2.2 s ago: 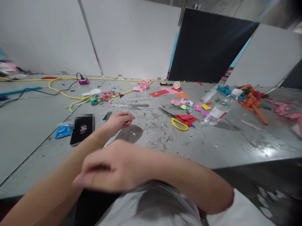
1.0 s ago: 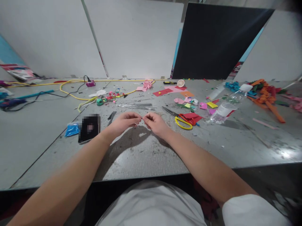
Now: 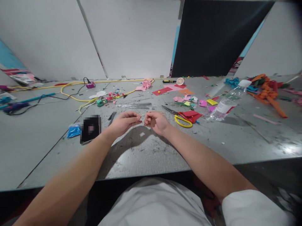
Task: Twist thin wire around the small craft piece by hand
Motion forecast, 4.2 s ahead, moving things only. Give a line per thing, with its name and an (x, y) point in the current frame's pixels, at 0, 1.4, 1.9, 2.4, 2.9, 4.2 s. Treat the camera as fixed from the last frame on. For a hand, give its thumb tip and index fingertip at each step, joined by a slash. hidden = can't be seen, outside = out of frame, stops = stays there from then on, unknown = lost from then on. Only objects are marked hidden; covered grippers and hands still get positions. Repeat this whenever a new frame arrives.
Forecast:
left hand: (142, 119)/(139, 118) (142, 121)/(140, 123) (141, 120)/(139, 121) (140, 121)/(140, 121) (140, 122)/(138, 126) (140, 119)/(142, 114)
right hand: (145, 114)/(149, 118) (143, 119)/(144, 120) (143, 117)/(143, 119) (143, 118)/(142, 121) (142, 119)/(140, 124) (138, 122)/(138, 122)

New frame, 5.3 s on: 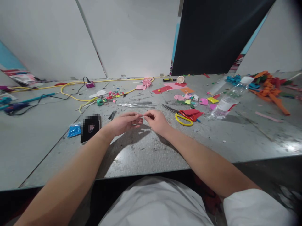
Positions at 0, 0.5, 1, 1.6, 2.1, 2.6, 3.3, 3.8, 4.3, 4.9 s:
small craft piece with thin wire: (143, 116) (142, 118) (142, 120) (142, 121) (138, 120) (138, 120) (139, 121) (141, 119) stops
left hand: (140, 116)/(140, 117) (142, 120)/(141, 122) (142, 123)/(141, 126) (144, 125)/(140, 125) (141, 116)/(135, 118) (142, 117)/(137, 119) (143, 121)/(139, 121) (142, 122)/(142, 119) (141, 121)/(143, 117) (141, 121)/(141, 119)
right hand: (144, 117)/(142, 117) (144, 117)/(143, 118) (145, 121)/(144, 121) (143, 122)/(143, 120) (137, 123)/(142, 121) (138, 127)/(139, 126) (142, 125)/(138, 128) (143, 122)/(143, 122) (141, 121)/(142, 122) (144, 122)/(140, 124)

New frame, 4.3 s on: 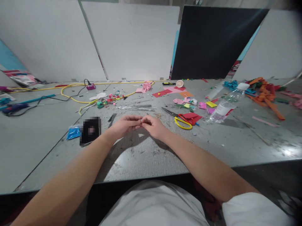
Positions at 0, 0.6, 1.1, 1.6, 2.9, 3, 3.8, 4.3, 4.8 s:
left hand: (142, 124)/(143, 120) (142, 124)/(141, 123) (143, 121)/(138, 122) (143, 123)/(139, 123) (139, 125)/(138, 122) (138, 124)/(139, 122) (143, 124)/(143, 122) (142, 124)/(140, 126) (146, 123)/(142, 126)
right hand: (142, 124)/(142, 125) (144, 125)/(140, 127) (142, 125)/(141, 122) (144, 118)/(145, 120) (140, 125)/(145, 126) (139, 125)/(144, 127) (140, 124)/(144, 127) (144, 125)/(144, 128) (145, 122)/(144, 125)

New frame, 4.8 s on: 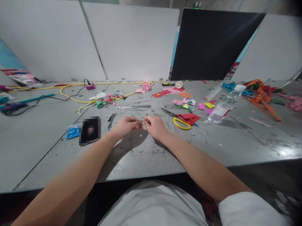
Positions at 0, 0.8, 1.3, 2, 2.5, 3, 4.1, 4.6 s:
left hand: (145, 123)/(142, 126) (140, 126)/(138, 125) (143, 125)/(139, 124) (144, 124)/(140, 121) (140, 123)/(140, 120) (140, 120)/(139, 124) (141, 124)/(139, 125) (138, 127)/(139, 127)
right hand: (145, 122)/(144, 125) (141, 123)/(140, 126) (142, 122)/(141, 125) (143, 120)/(143, 123) (141, 116)/(145, 119) (141, 117)/(145, 119) (143, 123)/(142, 123) (143, 123)/(143, 123)

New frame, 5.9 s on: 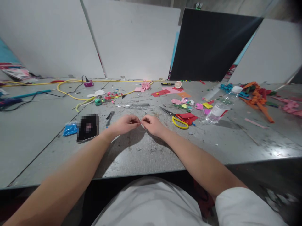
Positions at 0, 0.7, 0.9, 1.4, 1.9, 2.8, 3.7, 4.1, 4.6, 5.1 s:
right hand: (140, 122)/(142, 124) (141, 122)/(142, 124) (140, 122)/(142, 124) (140, 122)/(142, 124) (141, 121)/(142, 123) (137, 125)/(138, 128) (138, 125)/(142, 127) (140, 126)/(143, 131) (139, 127)/(142, 131) (140, 122)/(143, 127)

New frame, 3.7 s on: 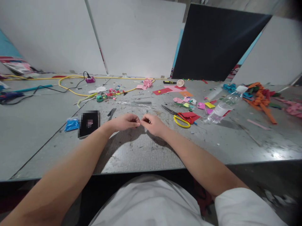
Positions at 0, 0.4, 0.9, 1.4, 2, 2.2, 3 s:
small craft piece with thin wire: (140, 122) (141, 125) (140, 124) (141, 119) (141, 116) (141, 117) (141, 120)
left hand: (143, 126)/(137, 126) (142, 127)/(137, 127) (142, 127)/(136, 127) (142, 120)/(137, 120) (140, 115)/(136, 117) (142, 116)/(136, 118) (141, 120)/(137, 121)
right hand: (139, 122)/(143, 125) (141, 124)/(144, 128) (140, 125)/(144, 129) (142, 119)/(144, 124) (141, 116)/(141, 119) (141, 117)/(141, 119) (142, 119)/(142, 121)

